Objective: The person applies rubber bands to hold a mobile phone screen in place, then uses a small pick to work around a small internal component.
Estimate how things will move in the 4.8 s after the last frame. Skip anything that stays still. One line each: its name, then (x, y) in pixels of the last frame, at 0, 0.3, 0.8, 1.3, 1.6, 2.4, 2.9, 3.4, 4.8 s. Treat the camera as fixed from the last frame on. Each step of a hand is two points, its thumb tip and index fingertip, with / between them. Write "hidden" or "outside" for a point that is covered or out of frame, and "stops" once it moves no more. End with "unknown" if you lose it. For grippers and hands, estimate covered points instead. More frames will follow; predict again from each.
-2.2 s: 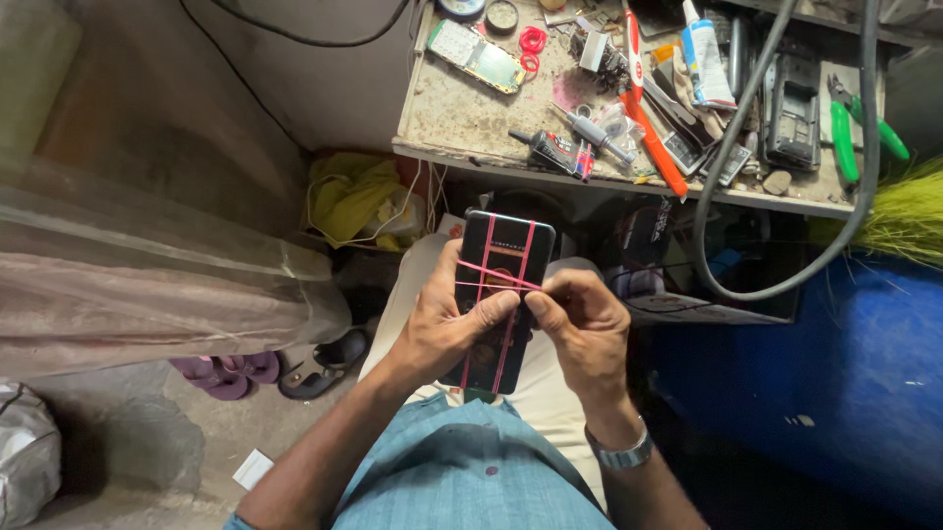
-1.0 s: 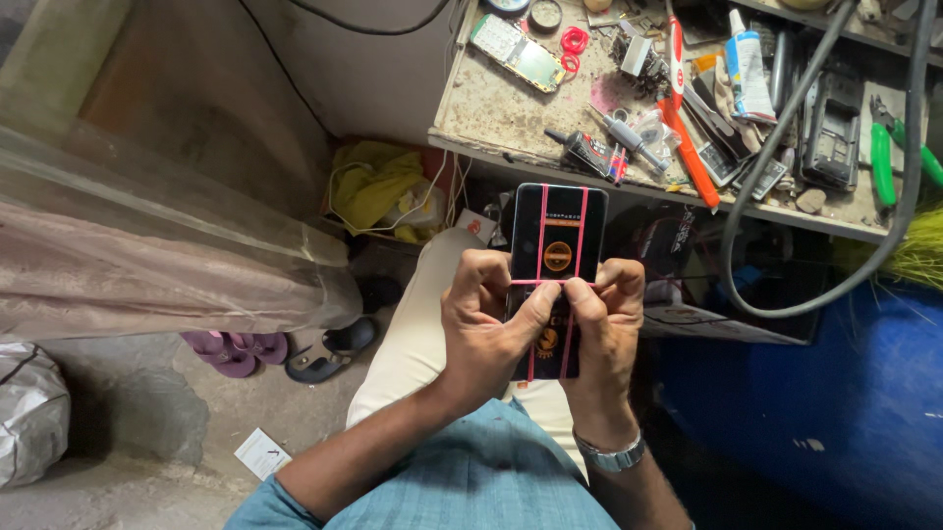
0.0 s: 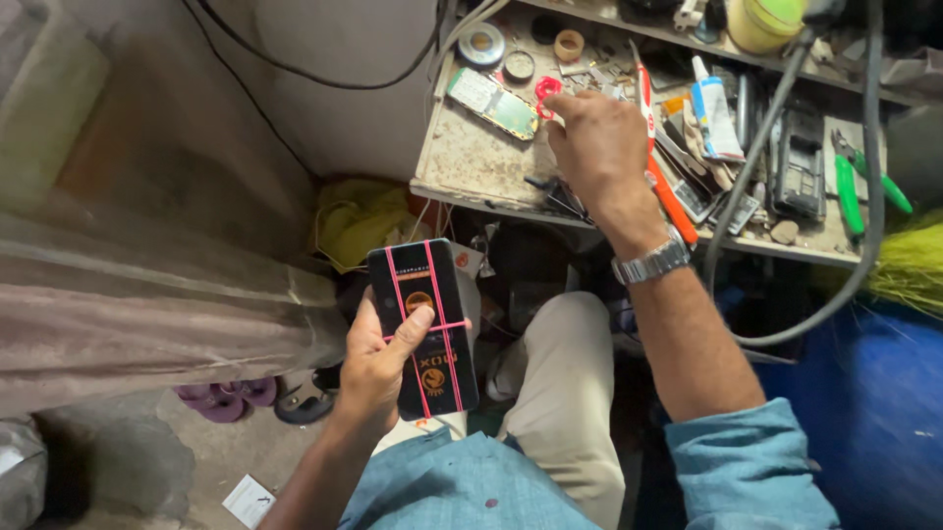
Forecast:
light blue smartphone with black screen: (424, 328) (406, 324) (465, 282) (449, 291) (442, 292) (482, 309) (462, 346) (415, 331) (443, 308)
pink rubber band: (439, 327) (425, 323) (452, 287) (465, 286) (457, 290) (460, 335) (462, 367) (411, 349) hidden
pink rubber band: (545, 109) (554, 92) (495, 253) (462, 269) (461, 267) (515, 299) (492, 323) (534, 327) (494, 298)
pink rubber band: hidden hidden hidden (559, 135) (539, 168) stops
left hand: (424, 315)/(420, 286) (411, 312)/(371, 250) (487, 278)/(488, 249) (447, 269)/(461, 268) (448, 269)/(457, 265) (454, 338)/(458, 241) (475, 342)/(485, 307) (423, 311)/(447, 306) (476, 308)/(479, 282)
right hand: (548, 123)/(546, 104) (553, 103)/(554, 92) (500, 264)/(489, 267) (559, 139)/(564, 140) (559, 147)/(562, 145) (515, 344)/(524, 280) (510, 337)/(497, 334) (623, 347)/(623, 363) (499, 321)/(500, 290)

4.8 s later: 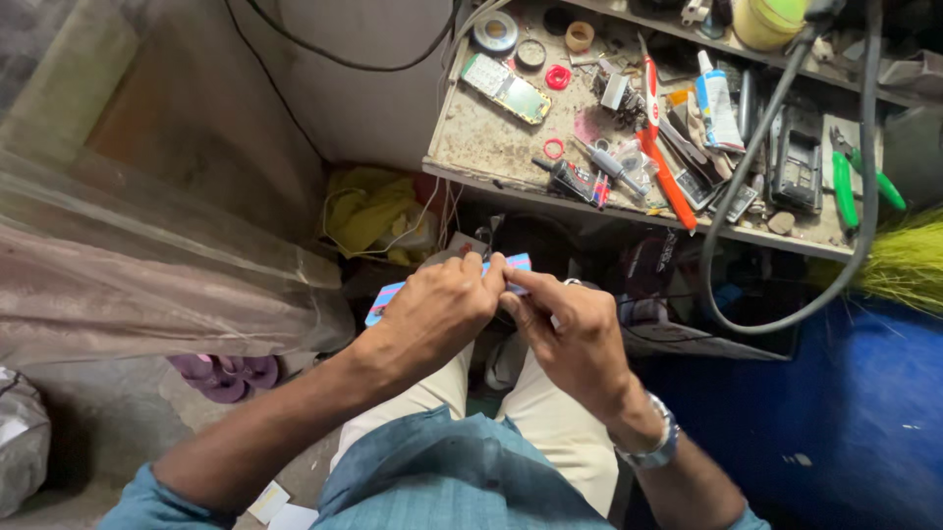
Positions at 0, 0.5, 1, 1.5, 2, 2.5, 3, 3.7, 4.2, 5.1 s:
light blue smartphone with black screen: (449, 289) (468, 309) (466, 297) (461, 327) (452, 297) (445, 299) (460, 304) (494, 313) (475, 318) (454, 351)
pink rubber band: hidden (468, 321) (473, 303) (459, 352) (457, 307) (451, 306) hidden hidden hidden (451, 365)
pink rubber band: (501, 280) (484, 260) (433, 251) (407, 371) (430, 361) (423, 362) (444, 364) hidden hidden (422, 401)
pink rubber band: (553, 149) (553, 149) (553, 149) (553, 149) (550, 153) (569, 131) (481, 285) (518, 304) (507, 313) (483, 325)
left hand: (481, 292)/(485, 267) (486, 272)/(495, 277) (442, 259)/(443, 254) (472, 325)/(483, 309) (447, 270)/(459, 256) (440, 272)/(444, 218) (481, 300)/(485, 276) (481, 338)/(485, 245) (482, 342)/(487, 301) (487, 326)/(500, 328)
right hand: (505, 302)/(507, 272) (512, 321)/(512, 283) (513, 348)/(504, 331) (542, 231)/(536, 213) (560, 162)/(561, 149) (572, 134)/(580, 132) (494, 290)/(499, 288) (510, 338)/(522, 282) (506, 332)/(504, 321) (508, 329)/(488, 326)

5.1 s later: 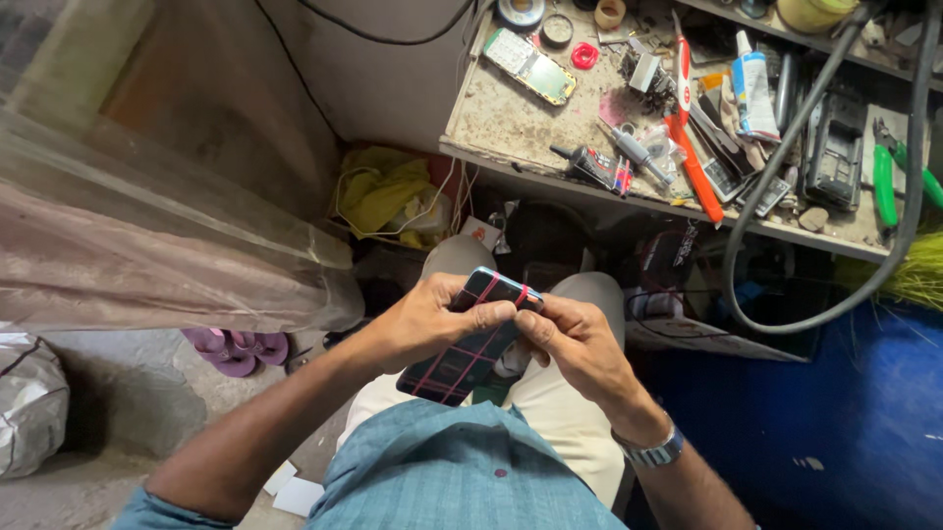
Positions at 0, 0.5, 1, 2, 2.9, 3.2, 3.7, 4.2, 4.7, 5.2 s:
light blue smartphone with black screen: (469, 337) (420, 320) (487, 296) (437, 307) (448, 366) (441, 336) (454, 337) (474, 306) (469, 288) (541, 286)
pink rubber band: (466, 350) hidden hidden hidden (441, 379) (442, 352) (455, 351) (475, 308) (476, 299) (541, 289)
pink rubber band: (435, 386) (396, 376) hidden hidden (387, 374) (389, 380) (413, 392) (464, 368) (502, 350) (584, 246)
pink rubber band: (501, 311) (547, 301) (469, 313) (501, 299) (514, 361) (498, 299) (504, 283) (482, 229) (439, 226) (493, 351)
left hand: (504, 312)/(516, 316) (439, 293)/(464, 283) (487, 315)/(509, 284) (471, 314)/(486, 272) (496, 383)/(465, 363) (491, 321)/(495, 308) (497, 302)/(509, 287) (476, 244)/(474, 205) (441, 252)/(422, 209) (515, 317)/(520, 249)
right hand: (525, 317)/(503, 313) (637, 310)/(636, 330) (491, 357)/(490, 340) (493, 321)/(497, 287) (523, 380)/(508, 326) (535, 330)/(516, 265) (543, 313)/(538, 284) (514, 346)/(524, 295) (499, 352)/(504, 308) (605, 253)/(614, 212)

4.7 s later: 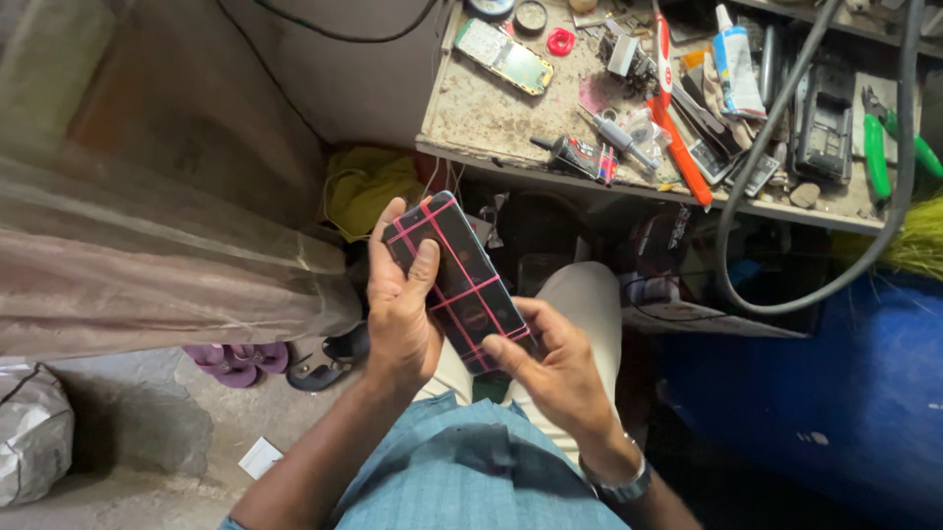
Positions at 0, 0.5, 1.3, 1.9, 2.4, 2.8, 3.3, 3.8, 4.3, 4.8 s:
light blue smartphone with black screen: (457, 283) (530, 276) (542, 274) (548, 275) (541, 261) stops
pink rubber band: (464, 293) (530, 279) (536, 285) (532, 306) (537, 294) (534, 296) (529, 295) (532, 299) (528, 303) (536, 294)
pink rubber band: (494, 343) (570, 232) (556, 217) (561, 219) (550, 193) (547, 195) (542, 194) (547, 199) (548, 203) (544, 188)
pink rubber band: (420, 221) (484, 345) (532, 364) (537, 365) (535, 357) (543, 357) (541, 356) (544, 357) (543, 357) hidden
left hand: (424, 247)/(402, 204) (504, 309)/(506, 239) (538, 310)/(496, 274) (536, 310)/(499, 298) (523, 296)/(486, 286) (528, 315)/(488, 295) (530, 311)/(485, 294) (533, 310)/(492, 298) (532, 307)/(489, 302) (549, 329)/(492, 290)
right hand: (491, 346)/(494, 300) (593, 237)/(600, 194) (567, 302)/(584, 289) (578, 299)/(583, 313) (566, 310)/(588, 296) (570, 302)/(586, 288) (567, 301)/(582, 291) (569, 300)/(586, 289) (566, 304)/(580, 302) (576, 287)/(575, 267)

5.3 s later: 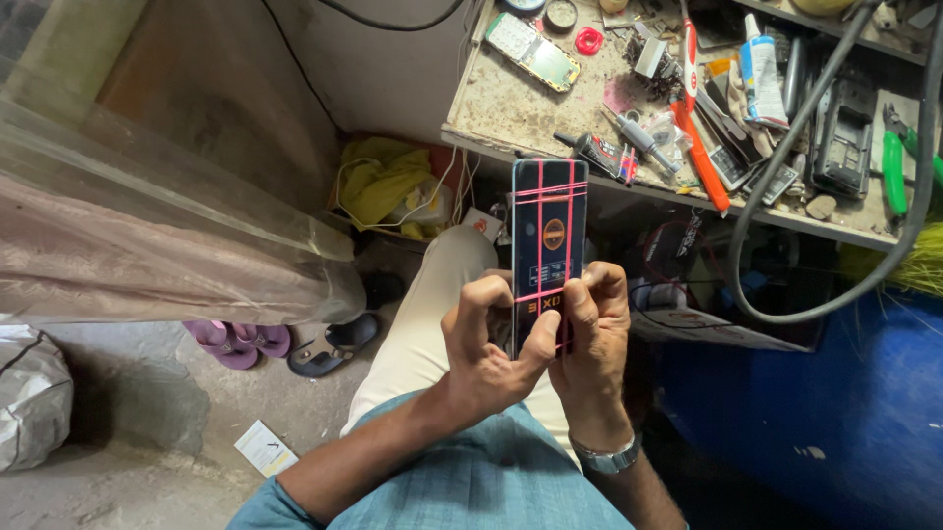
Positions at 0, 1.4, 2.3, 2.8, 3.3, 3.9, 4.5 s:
light blue smartphone with black screen: (548, 258) (535, 305) (527, 301) (521, 291) (500, 261) (458, 246) (514, 313)
pink rubber band: (542, 294) (536, 337) (529, 332) (518, 312) (509, 285) (476, 265) (517, 303)
pink rubber band: (550, 194) (539, 252) (532, 279) (522, 261) (498, 232) (446, 224) (500, 351)
pink rubber band: hidden (528, 385) (526, 383) (516, 366) (508, 341) (499, 314) (539, 251)
left hand: (556, 316)/(511, 293) (530, 285)/(489, 243) (502, 263)/(480, 269) (513, 274)/(522, 262) (489, 251)/(494, 233) (443, 230)/(450, 207) (495, 310)/(488, 247)
right hand: (580, 285)/(585, 280) (551, 282)/(590, 242) (564, 272)/(571, 274) (546, 281)/(534, 266) (536, 311)/(512, 297) (508, 328)/(506, 285) (575, 274)/(562, 251)

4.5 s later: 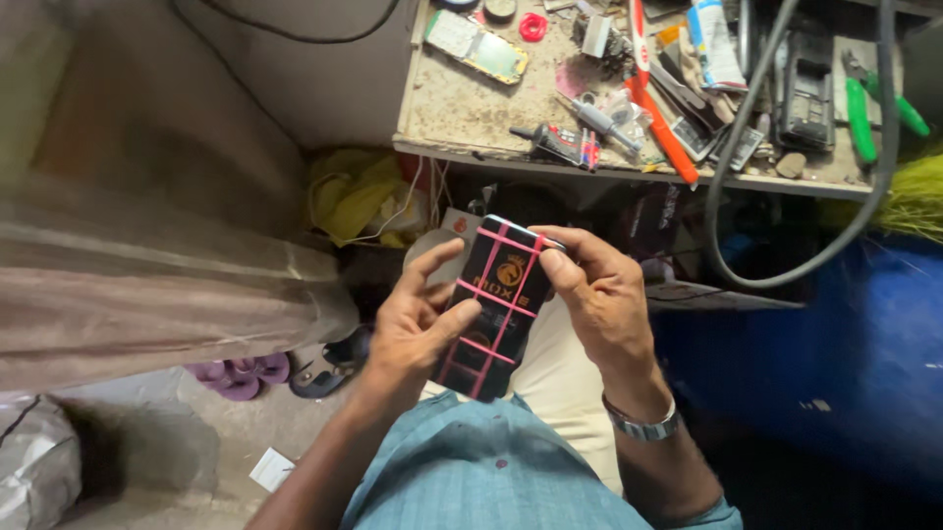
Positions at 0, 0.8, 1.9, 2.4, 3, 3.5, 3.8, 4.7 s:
light blue smartphone with black screen: (494, 308) (489, 313) (405, 337) (397, 318) (385, 309) (385, 311) (390, 312) (432, 300)
pink rubber band: (495, 297) (498, 304) (412, 320) (406, 300) (392, 292) (389, 294) (394, 295) (442, 282)
pink rubber band: (485, 349) (487, 355) (398, 369) (393, 349) (384, 344) (381, 347) (388, 348) (445, 333)
pink rubber band: (510, 241) (499, 250) (415, 276) (404, 255) (386, 244) (388, 244) (389, 243) (422, 236)
pink rubber band: hidden hidden hidden outside outside outside outside (484, 267)
left hand: (473, 309)/(458, 244) (477, 299)/(451, 236) (392, 328)/(462, 295) (379, 307)/(452, 278) (346, 287)/(460, 267) (322, 278)/(453, 269) (349, 289)/(461, 262) (430, 281)/(383, 220)
right hand: (550, 259)/(535, 237) (537, 289)/(546, 265) (529, 35)/(532, 31) outside (548, 35)/(542, 42) outside outside (487, 276)/(496, 268)

